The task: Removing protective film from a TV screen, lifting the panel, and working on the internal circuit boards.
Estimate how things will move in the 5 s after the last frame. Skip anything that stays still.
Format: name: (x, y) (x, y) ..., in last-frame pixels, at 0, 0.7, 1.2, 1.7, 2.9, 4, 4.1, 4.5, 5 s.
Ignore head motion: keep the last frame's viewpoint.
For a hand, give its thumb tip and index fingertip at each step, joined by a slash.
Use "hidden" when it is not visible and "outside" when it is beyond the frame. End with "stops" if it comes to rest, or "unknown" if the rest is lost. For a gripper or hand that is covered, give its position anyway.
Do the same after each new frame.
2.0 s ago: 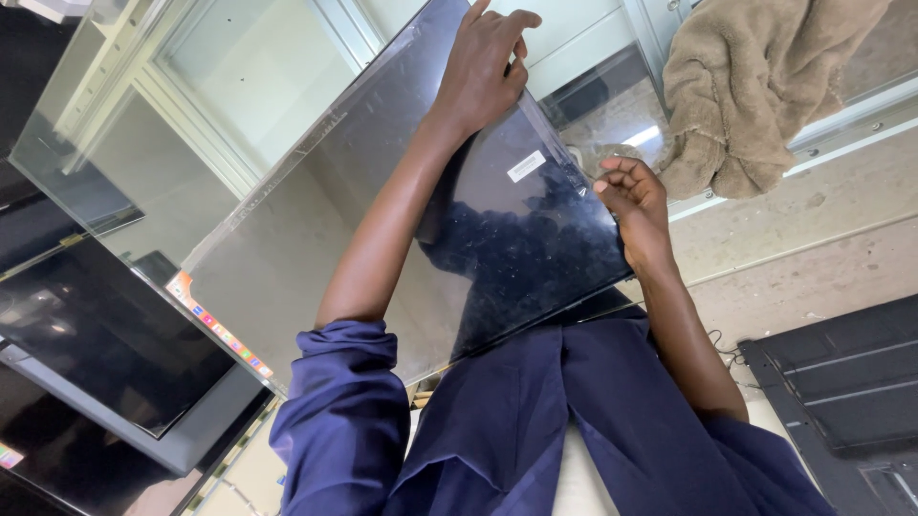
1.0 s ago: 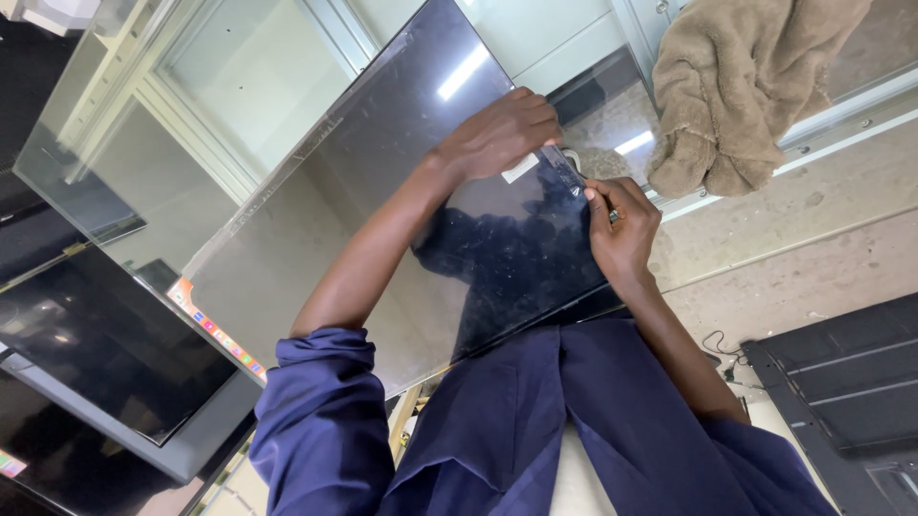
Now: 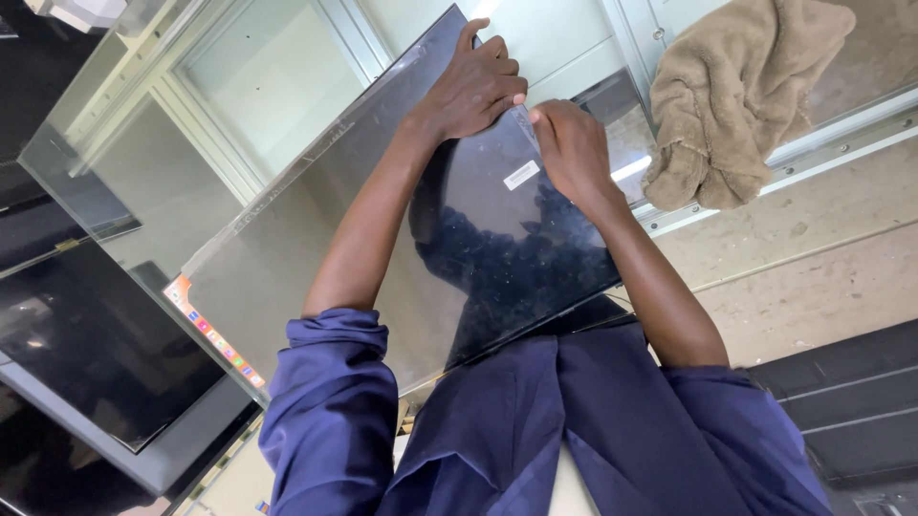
flat-screen TV: (409, 229) (409, 229) (409, 229) (385, 234) (388, 236) (338, 271) (336, 279) (325, 291) (256, 239)
left hand: (528, 98)/(509, 105) (529, 104)/(514, 106) (498, 172)/(497, 125) (300, 391)/(286, 386) (266, 404)/(245, 399) (160, 466)/(160, 466) (145, 479)/(144, 474) (88, 492)/(100, 484) (24, 463)/(24, 457)
right hand: (536, 114)/(544, 140) (577, 184)/(586, 207) (551, 160)/(575, 183) (547, 162)/(575, 200) (604, 270)/(591, 253) (520, 400)/(517, 331) (481, 471)/(486, 372) (449, 482)/(490, 337) (397, 325)/(484, 260)

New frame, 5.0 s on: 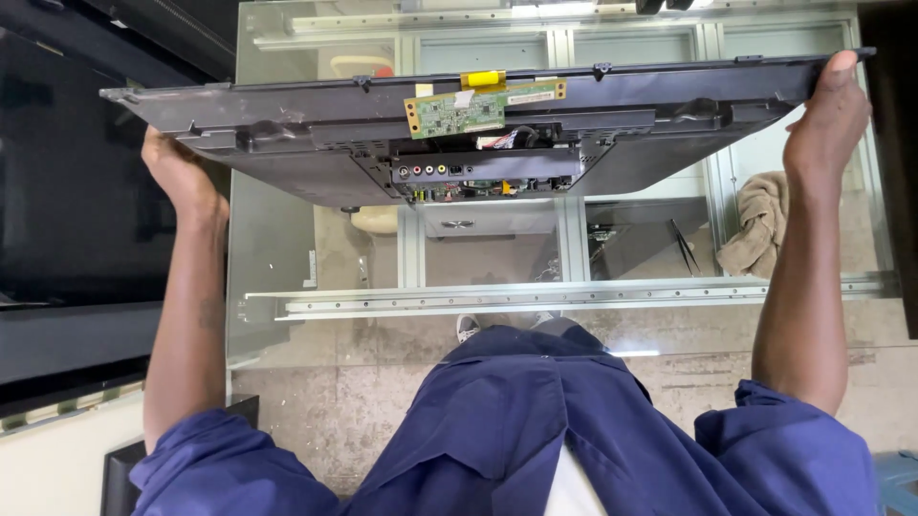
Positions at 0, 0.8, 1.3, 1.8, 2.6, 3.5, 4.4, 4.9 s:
flat-screen TV: (480, 132) (485, 129) (494, 175) (479, 239) (530, 313) (483, 311) (509, 287) (507, 296)
left hand: (163, 130)/(180, 123) (164, 97)/(186, 62) (206, 21)/outside (207, 46)/(240, 19) (559, 217)/(536, 187) (567, 296)/(556, 275) (567, 326)/(566, 306) (539, 356)/(537, 337)
right hand: (850, 66)/(821, 110) (750, 164)/(737, 185) (741, 294)/(732, 256) (690, 368)/(691, 323) (638, 421)/(626, 389) (532, 451)/(526, 436) (429, 427)/(432, 434) (364, 457)/(354, 432)

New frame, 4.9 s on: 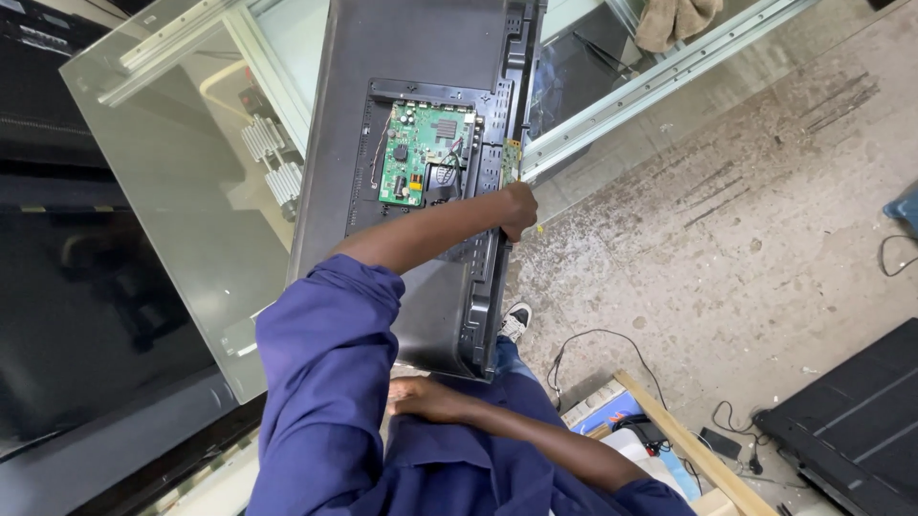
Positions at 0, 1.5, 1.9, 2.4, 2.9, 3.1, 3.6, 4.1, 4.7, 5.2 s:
flat-screen TV: (416, 172) (408, 224) (391, 209) (373, 205) (399, 269) stops
left hand: (519, 239)/(510, 224) (464, 306)/(466, 305) (442, 297)/(444, 297) (434, 292)/(435, 295) (403, 330)/(406, 322) (397, 309)/(393, 294) (414, 291)/(413, 281) stops
right hand: (387, 409)/(370, 394) (348, 366)/(365, 348) (323, 357)/(345, 336) (299, 346)/(337, 333) (422, 314)/(418, 317) (446, 300)/(443, 294) (417, 291)/(422, 280) (411, 268)/(415, 265) stops

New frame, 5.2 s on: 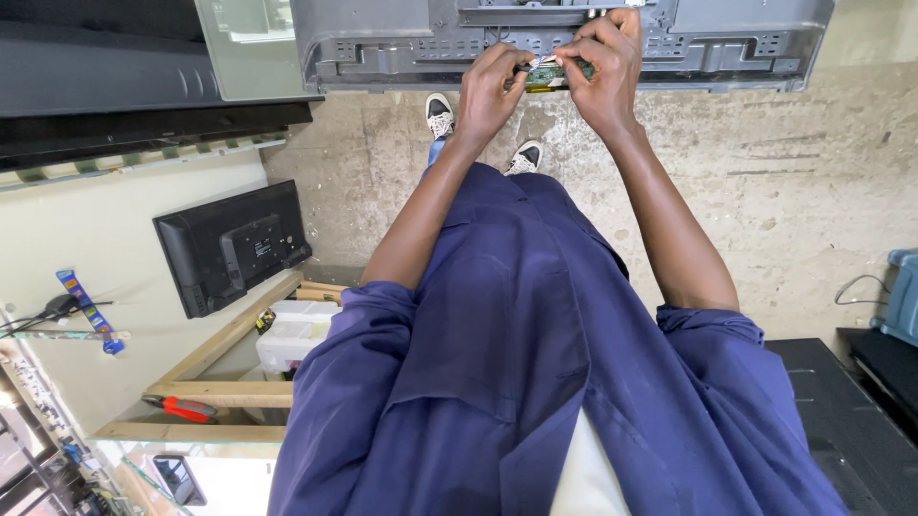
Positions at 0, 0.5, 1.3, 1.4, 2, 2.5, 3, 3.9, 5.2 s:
right hand: (550, 46)/(554, 47) (553, 47)/(555, 53) (552, 50)/(556, 52) (552, 51)/(555, 52) (552, 52)/(556, 52) (556, 51)/(557, 52) (557, 58)/(556, 54) (549, 58)/(556, 53) (571, 73)/(572, 59)

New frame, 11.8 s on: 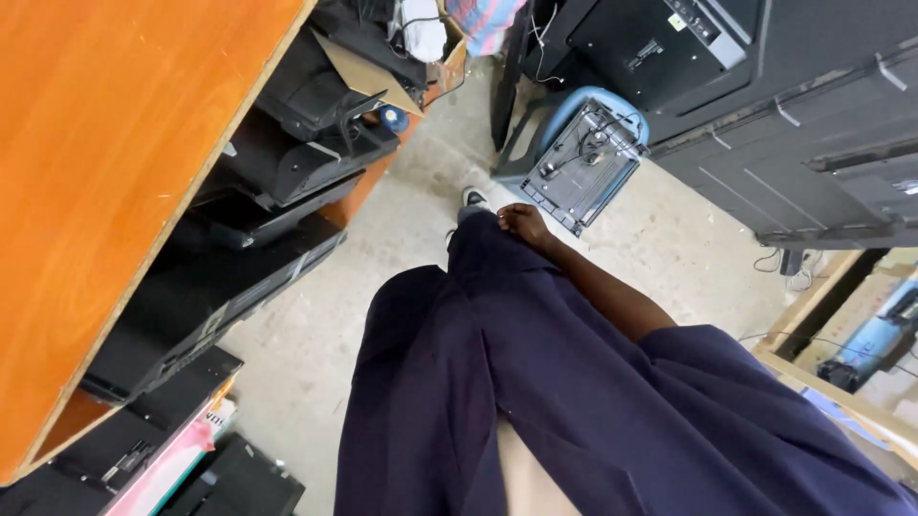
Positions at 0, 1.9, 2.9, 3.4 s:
long black plastic cover: (506, 79) outside (678, 392) outside
left hand: (156, 385)/(97, 301) outside (668, 379)/(719, 300) outside/(778, 471)
right hand: (503, 216)/(497, 213) (537, 14)/(539, 16) (688, 388)/(693, 369) outside/(735, 515)

